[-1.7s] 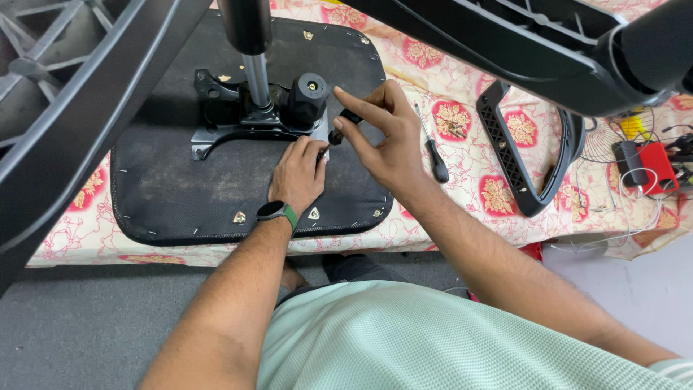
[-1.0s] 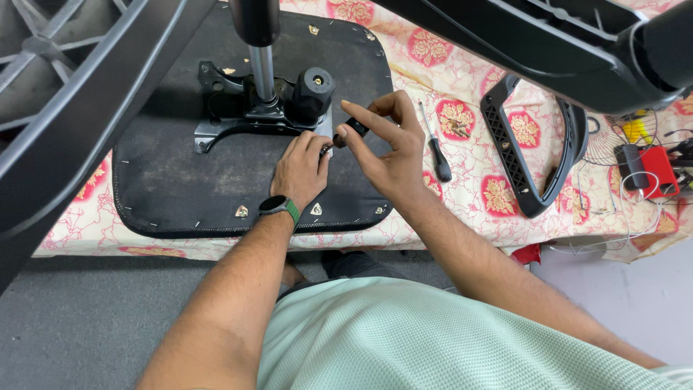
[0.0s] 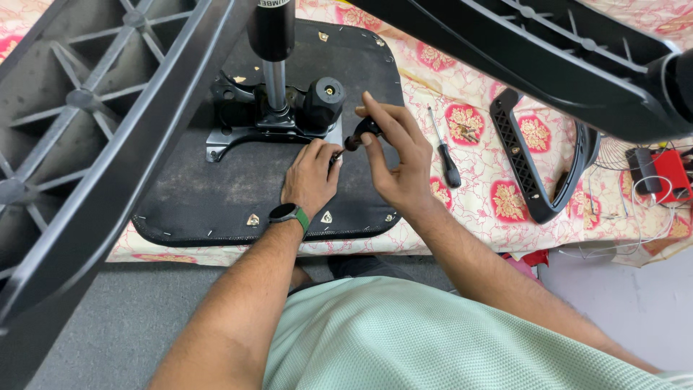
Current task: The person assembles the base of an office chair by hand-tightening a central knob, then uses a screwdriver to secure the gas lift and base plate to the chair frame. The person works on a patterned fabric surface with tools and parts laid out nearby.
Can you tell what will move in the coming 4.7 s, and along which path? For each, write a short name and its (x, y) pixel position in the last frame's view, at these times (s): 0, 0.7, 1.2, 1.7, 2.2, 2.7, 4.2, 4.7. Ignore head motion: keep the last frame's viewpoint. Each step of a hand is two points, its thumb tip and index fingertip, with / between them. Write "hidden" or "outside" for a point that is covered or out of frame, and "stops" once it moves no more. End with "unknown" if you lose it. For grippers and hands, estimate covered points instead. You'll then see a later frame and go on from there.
right hand: (367, 137)/(366, 100) (364, 129)/(359, 100) (350, 135)/(354, 113) (369, 131)/(356, 104) (369, 138)/(367, 102) (358, 130)/(361, 95) (367, 124)/(361, 78) (370, 125)/(354, 92)

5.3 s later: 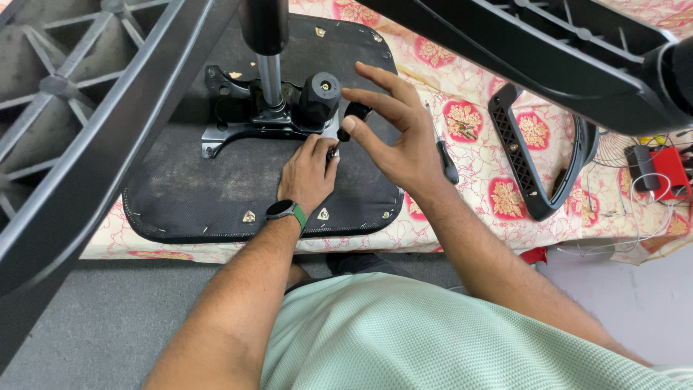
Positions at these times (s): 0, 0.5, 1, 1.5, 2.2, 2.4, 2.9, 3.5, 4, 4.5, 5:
right hand: (356, 122)/(348, 98) (363, 117)/(361, 92) (366, 118)/(360, 87) (371, 112)/(372, 81) (380, 113)/(372, 76) (364, 114)/(362, 88) (363, 115)/(361, 84) (384, 116)/(373, 80) (376, 106)/(367, 84) (366, 114)/(365, 84) (372, 109)/(368, 83)

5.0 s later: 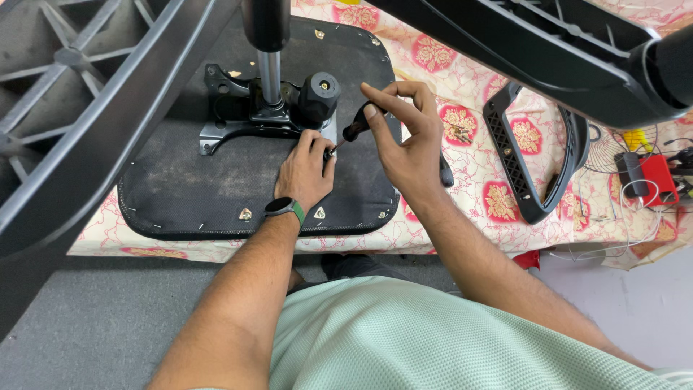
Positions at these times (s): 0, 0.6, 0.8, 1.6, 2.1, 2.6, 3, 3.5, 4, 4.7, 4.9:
right hand: (369, 111)/(365, 85) (387, 115)/(374, 85) (370, 114)/(370, 94) (376, 109)/(377, 83) (380, 109)/(390, 82) (372, 113)/(375, 82) (355, 122)/(354, 96) (353, 118)/(351, 92) (344, 121)/(347, 94) (356, 116)/(348, 92) (362, 115)/(355, 79)

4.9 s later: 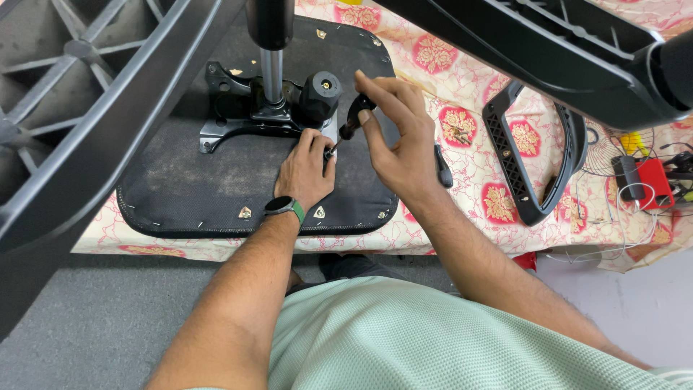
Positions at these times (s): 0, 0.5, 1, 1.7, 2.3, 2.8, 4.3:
right hand: (364, 117)/(357, 81) (350, 118)/(345, 91) (362, 120)/(359, 83) (357, 115)/(360, 84) (370, 117)/(366, 79) (362, 116)/(362, 90) (361, 117)/(362, 95)

